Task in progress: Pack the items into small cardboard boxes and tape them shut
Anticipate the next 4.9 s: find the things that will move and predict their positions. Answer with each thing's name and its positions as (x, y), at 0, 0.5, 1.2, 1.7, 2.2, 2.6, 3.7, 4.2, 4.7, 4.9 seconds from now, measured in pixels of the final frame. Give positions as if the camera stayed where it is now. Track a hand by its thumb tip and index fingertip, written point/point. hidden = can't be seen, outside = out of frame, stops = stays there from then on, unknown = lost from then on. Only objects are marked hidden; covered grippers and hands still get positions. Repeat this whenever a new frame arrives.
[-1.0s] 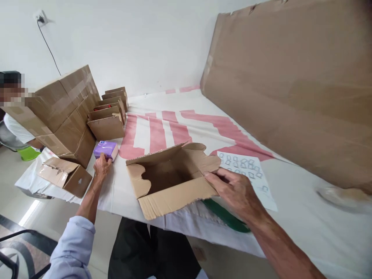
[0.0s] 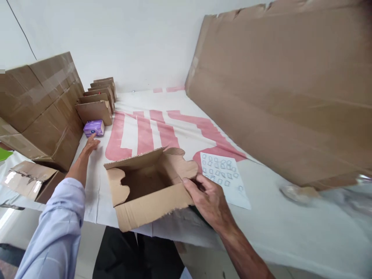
small open cardboard box: (151, 188) (140, 193) (85, 149) (91, 133) (94, 123) (95, 120) (88, 128) stops
small taped cardboard box: (34, 181) (34, 181) (34, 181) (34, 181) (34, 181) (34, 181) (34, 181) (59, 186) (92, 188) (90, 189)
right hand: (183, 179)/(183, 185) (172, 181)/(178, 191) (110, 149)/(109, 152) (141, 197)/(136, 198) (142, 194)/(138, 199) (140, 194)/(137, 197) (175, 206)/(171, 202) (126, 206)/(121, 198) (109, 220)/(116, 182) (103, 227)/(119, 183)

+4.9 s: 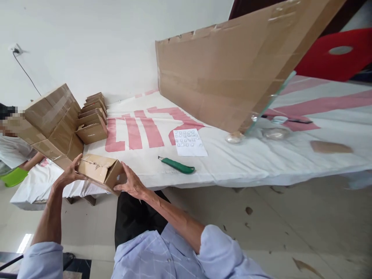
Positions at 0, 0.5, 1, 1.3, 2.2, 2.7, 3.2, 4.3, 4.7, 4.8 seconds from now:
left hand: (88, 177)/(83, 155) (85, 176)/(85, 159) (90, 179)/(87, 160) (95, 179)/(94, 148) (98, 183)/(102, 152) stops
right hand: (112, 189)/(118, 161) (104, 182)/(111, 153) (102, 178)/(109, 151) (100, 178)/(107, 150) (107, 168)/(100, 167) (108, 167)/(102, 169) (110, 166)/(108, 171) (110, 167)/(109, 171) (113, 169)/(113, 173) (115, 168)/(115, 172)

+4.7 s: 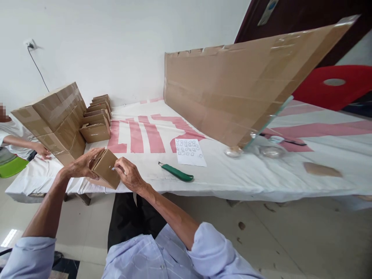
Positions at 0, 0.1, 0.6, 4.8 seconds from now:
small white sticker: (114, 168) (117, 168) (164, 159) hidden
left hand: (102, 177)/(108, 149) (102, 177)/(108, 149) (107, 170)/(112, 147) (95, 173)/(94, 165)
right hand: (117, 167)/(116, 171) (119, 167)/(119, 170) (167, 159)/(168, 162) (127, 183)/(130, 161)

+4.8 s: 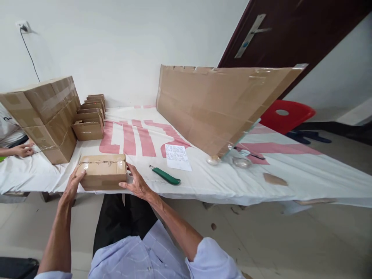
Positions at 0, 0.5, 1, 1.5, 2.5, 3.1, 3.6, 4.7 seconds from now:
small taped cardboard box: (102, 171) (98, 172) (94, 170) (104, 175) (129, 179) (129, 177) (127, 176) (116, 174)
small white sticker: hidden hidden hidden hidden (107, 188) (107, 188) (107, 188) (111, 181)
left hand: (87, 172)/(85, 163) (84, 178)/(81, 157) (76, 173)/(76, 156) (91, 182)/(87, 161) (125, 199)/(108, 165) (125, 202)/(106, 163) (124, 204)/(103, 166) (126, 197)/(105, 165)
right hand: (119, 184)/(123, 162) (122, 184)/(124, 163) (123, 182)/(124, 164) (127, 178)/(128, 162) (153, 168)/(142, 163) (152, 167)/(143, 163) (149, 167)/(139, 162) (116, 176)/(115, 179)

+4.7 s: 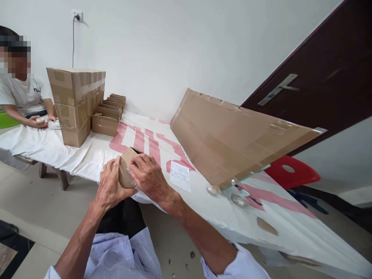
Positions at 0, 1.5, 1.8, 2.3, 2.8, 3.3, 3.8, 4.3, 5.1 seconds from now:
small taped cardboard box: (129, 166) (129, 167) (129, 167) (130, 167) (128, 166) (123, 166) stops
small white sticker: (128, 170) (129, 170) (129, 170) (130, 171) (170, 153) (184, 174) (178, 171) (176, 170) (175, 171)
left hand: (132, 189)/(122, 155) (134, 191)/(122, 155) (134, 191)/(122, 156) (133, 190)/(122, 156) (126, 185)/(113, 154) (118, 181)/(103, 151) (116, 179)/(102, 150) stops
right hand: (131, 167)/(128, 170) (130, 164)/(126, 165) (131, 164)/(126, 164) (130, 164)/(126, 164) (171, 153)/(171, 158) (184, 174)/(182, 176) (178, 172)/(175, 173) (176, 170)/(173, 171) (175, 171)/(172, 171)

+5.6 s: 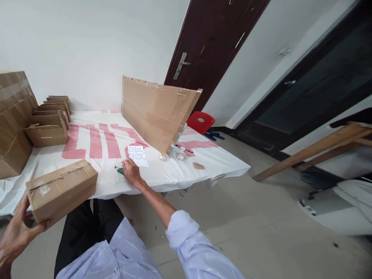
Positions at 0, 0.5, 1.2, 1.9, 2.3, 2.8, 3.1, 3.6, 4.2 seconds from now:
small taped cardboard box: (69, 186) (66, 188) (66, 192) (67, 192) (71, 193) stops
green utility knife: (121, 170) (121, 170) (121, 170) (121, 170) (121, 170) (126, 176) (127, 168) (106, 167) (103, 165)
right hand: (124, 165)/(121, 165) (92, 190)/(92, 177) (93, 187)/(92, 177) (93, 187)/(92, 178) (96, 187)/(96, 179) (128, 180)/(129, 178) (127, 171)/(126, 171) (104, 167)/(107, 170) (99, 165)/(108, 167)

